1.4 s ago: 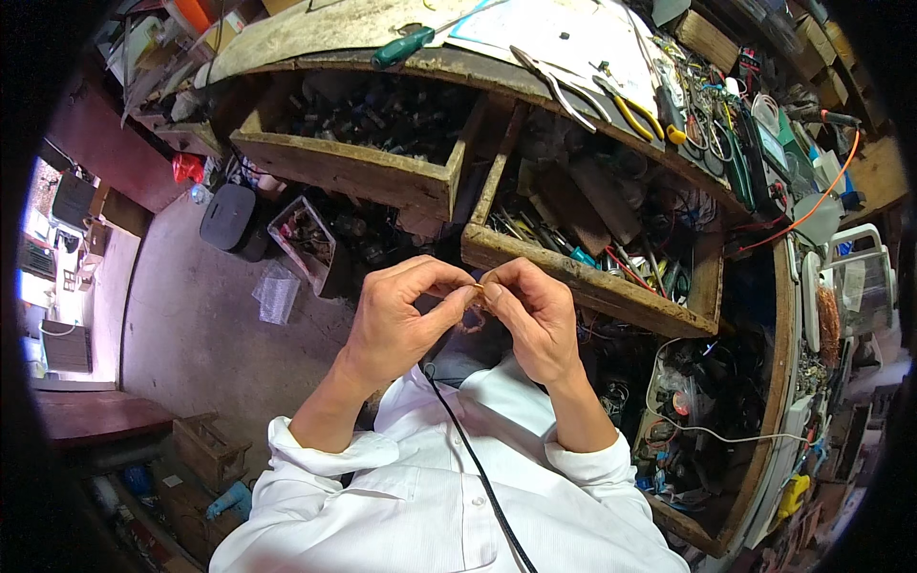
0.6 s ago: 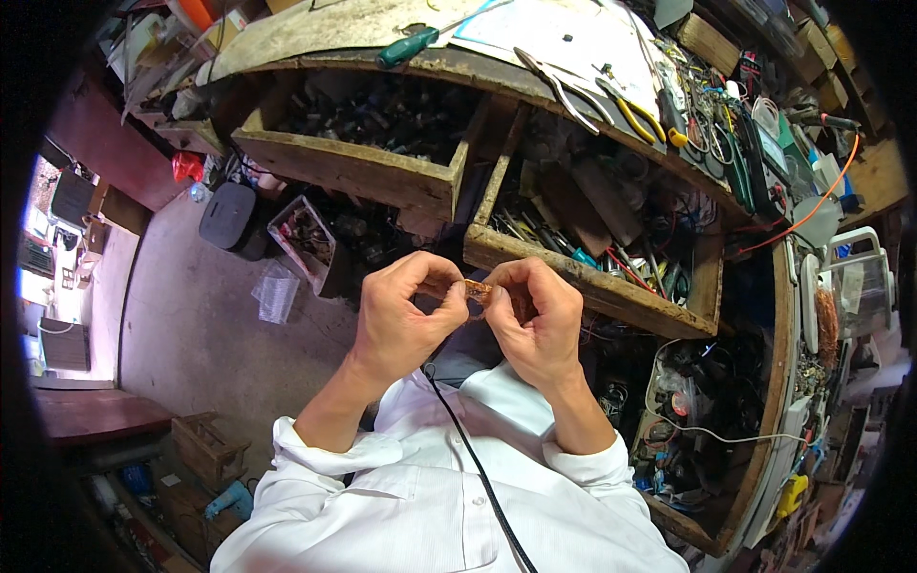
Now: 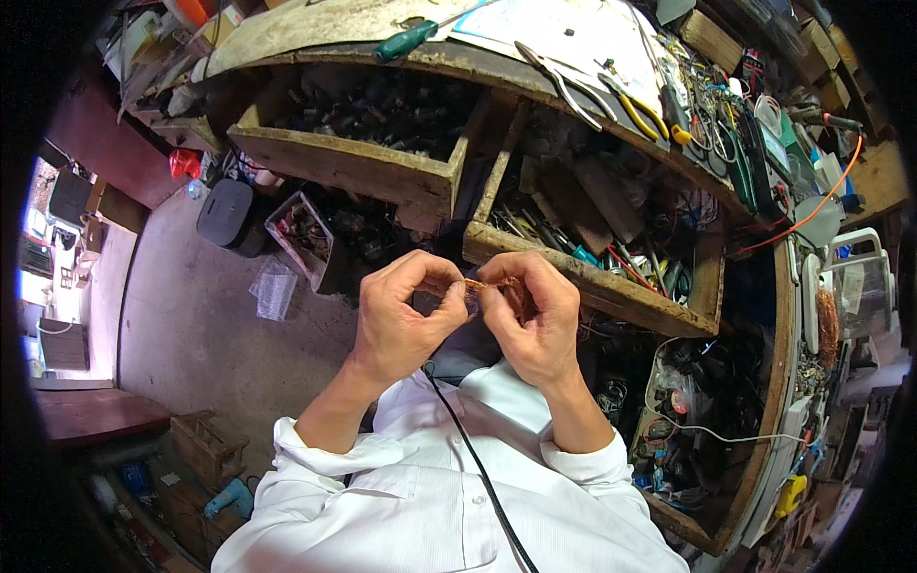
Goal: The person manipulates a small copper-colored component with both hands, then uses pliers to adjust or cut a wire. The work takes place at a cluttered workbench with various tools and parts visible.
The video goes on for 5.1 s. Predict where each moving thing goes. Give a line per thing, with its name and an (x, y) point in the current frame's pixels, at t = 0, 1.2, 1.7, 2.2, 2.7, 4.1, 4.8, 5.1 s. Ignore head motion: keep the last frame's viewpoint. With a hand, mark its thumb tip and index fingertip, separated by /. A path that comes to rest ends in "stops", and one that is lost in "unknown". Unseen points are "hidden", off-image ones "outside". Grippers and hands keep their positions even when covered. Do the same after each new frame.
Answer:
tangled copper wire bundle: (484, 289) (470, 302) (463, 313) (469, 309) (475, 299) (469, 305) stops

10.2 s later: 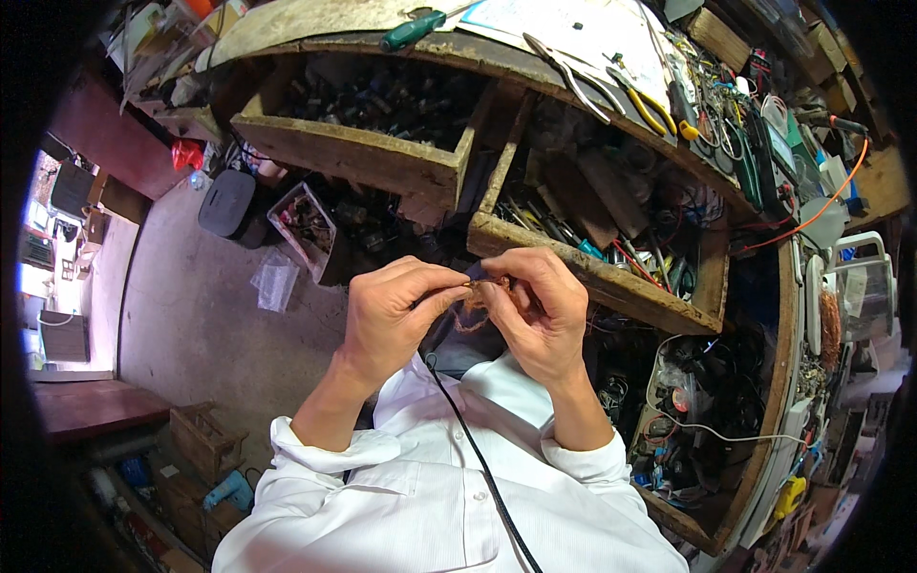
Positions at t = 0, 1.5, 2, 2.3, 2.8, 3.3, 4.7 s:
tangled copper wire bundle: (479, 299) (469, 313) (465, 320) (473, 324) (475, 315) (474, 306) (471, 317)
right hand: (483, 290)/(488, 274) (479, 299)/(485, 288) (479, 300)/(481, 287) (484, 301)/(489, 296) stops

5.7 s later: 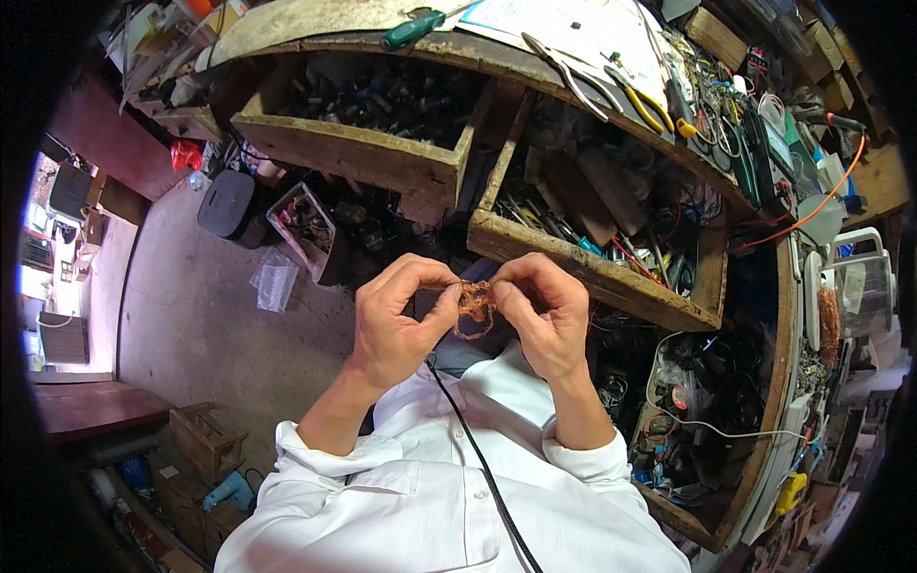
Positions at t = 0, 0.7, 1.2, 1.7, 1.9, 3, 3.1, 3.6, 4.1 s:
tangled copper wire bundle: (474, 304) (473, 318) (482, 328) (468, 319) (466, 317) (462, 316) (464, 318) (466, 330) (458, 322)
left hand: (451, 295)/(451, 284) (467, 297)/(466, 289) (468, 301)/(464, 298) (465, 296)/(462, 291) (460, 294)/(458, 288) (452, 298)/(454, 285) (453, 300)/(454, 288) (458, 308)/(460, 298) (454, 297)/(457, 289)
right hand: (489, 290)/(495, 289) (488, 293)/(482, 286) (489, 296)/(482, 301) (483, 293)/(482, 291) (478, 299)/(477, 289) (475, 297)/(476, 289) (475, 300)/(475, 288) (477, 311)/(481, 302) (475, 304)/(480, 295)

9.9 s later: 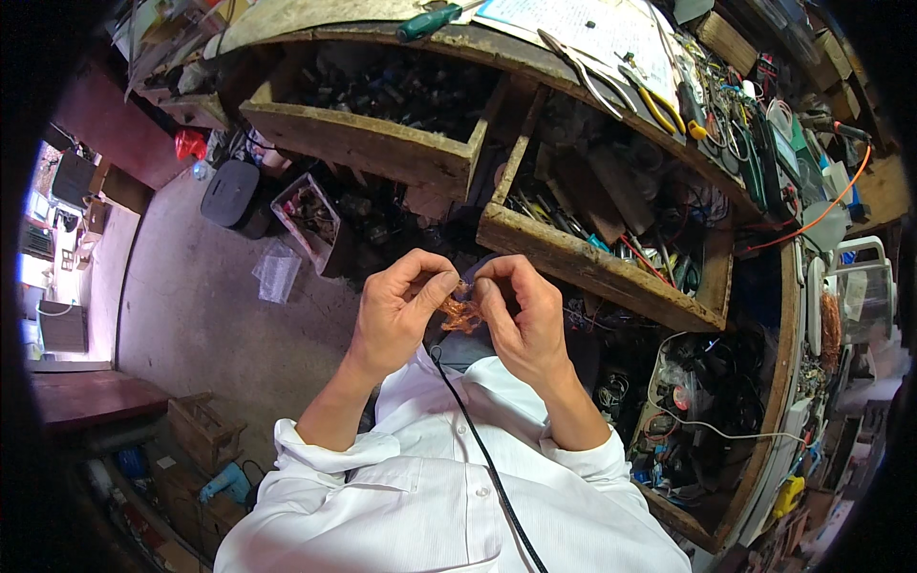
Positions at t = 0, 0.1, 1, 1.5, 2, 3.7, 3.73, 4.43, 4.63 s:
tangled copper wire bundle: (460, 312) (457, 314) (469, 303) (473, 294) (469, 298) (484, 326) (484, 327) (468, 316) (465, 316)
left hand: (452, 278)/(452, 276) (453, 279)/(454, 279) (451, 280)/(446, 282) (463, 296)/(463, 286) (462, 295)/(464, 290) (463, 307)/(463, 292) (463, 307)/(464, 293) (453, 299)/(452, 295) (453, 295)/(456, 293)
right hand: (477, 291)/(480, 281) (472, 292)/(474, 282) (480, 287)/(485, 287) (478, 288)/(484, 288) (477, 291)/(480, 288) (487, 285)/(483, 300) stops

